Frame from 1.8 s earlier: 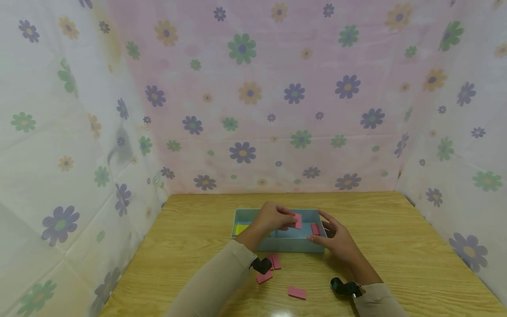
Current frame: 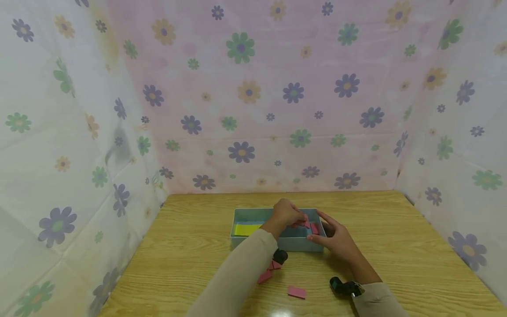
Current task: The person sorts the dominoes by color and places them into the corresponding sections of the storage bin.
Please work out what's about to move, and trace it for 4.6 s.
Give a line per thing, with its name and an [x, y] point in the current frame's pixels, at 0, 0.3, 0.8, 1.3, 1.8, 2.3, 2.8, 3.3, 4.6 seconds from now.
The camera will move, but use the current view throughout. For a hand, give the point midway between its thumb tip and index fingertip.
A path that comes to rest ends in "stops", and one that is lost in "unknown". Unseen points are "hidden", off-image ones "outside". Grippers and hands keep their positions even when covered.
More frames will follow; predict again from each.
left hand: [311, 219] [311, 219] [308, 219] [308, 216] [312, 220] [314, 221] [314, 222] [308, 217] [274, 239]

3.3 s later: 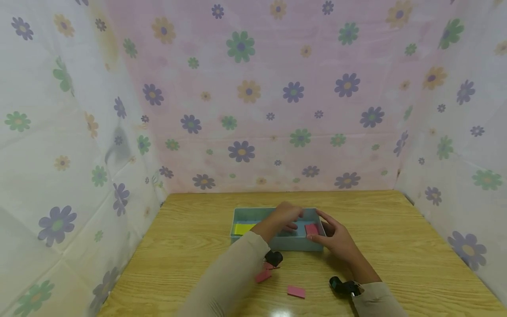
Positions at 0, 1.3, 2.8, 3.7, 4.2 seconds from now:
left hand: [308, 217] [274, 238] [269, 274] [271, 274] [273, 280]

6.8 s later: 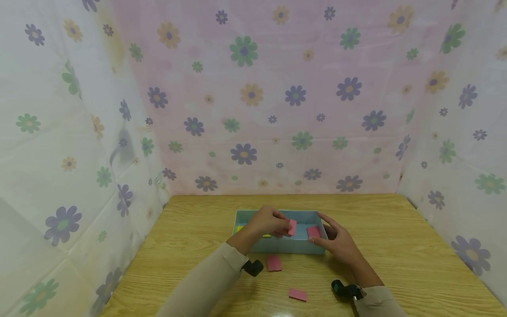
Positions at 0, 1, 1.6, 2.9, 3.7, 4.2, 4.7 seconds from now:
pink domino: [292, 228] [302, 220] [304, 223] [304, 233] stops
left hand: [297, 226] [307, 219] [310, 221] [310, 213] [313, 212] [314, 213] [316, 216]

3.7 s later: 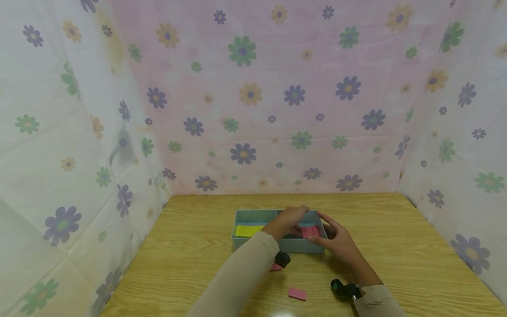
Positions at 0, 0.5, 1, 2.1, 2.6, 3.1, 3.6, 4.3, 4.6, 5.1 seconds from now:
left hand: [312, 212] [314, 212] [315, 215] [300, 209] [287, 224] [282, 241] [278, 253] [278, 265] stops

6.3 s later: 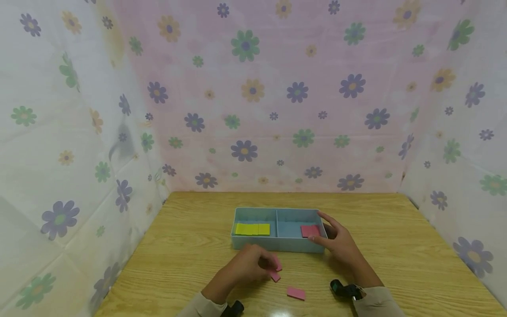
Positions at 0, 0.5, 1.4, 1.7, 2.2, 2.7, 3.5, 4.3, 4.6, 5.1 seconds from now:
pink domino: [274, 275] [272, 277] [271, 274] [270, 274] [270, 270] [272, 260] [278, 240] [289, 224] [292, 222] [295, 218]
left hand: [282, 276] [278, 279] [276, 279] [276, 278] [275, 271] [278, 260] [283, 238] [294, 222] [297, 220] [300, 216]

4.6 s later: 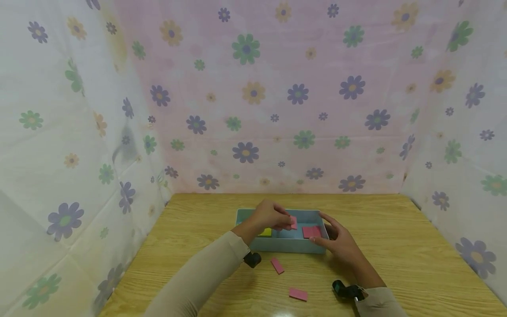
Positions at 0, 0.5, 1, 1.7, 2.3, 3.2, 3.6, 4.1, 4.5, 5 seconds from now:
pink domino: [293, 223] [296, 219] [298, 221] [300, 225] [298, 227] [299, 234] stops
left hand: [298, 221] [302, 217] [304, 219] [306, 223] [305, 222] [312, 216] stops

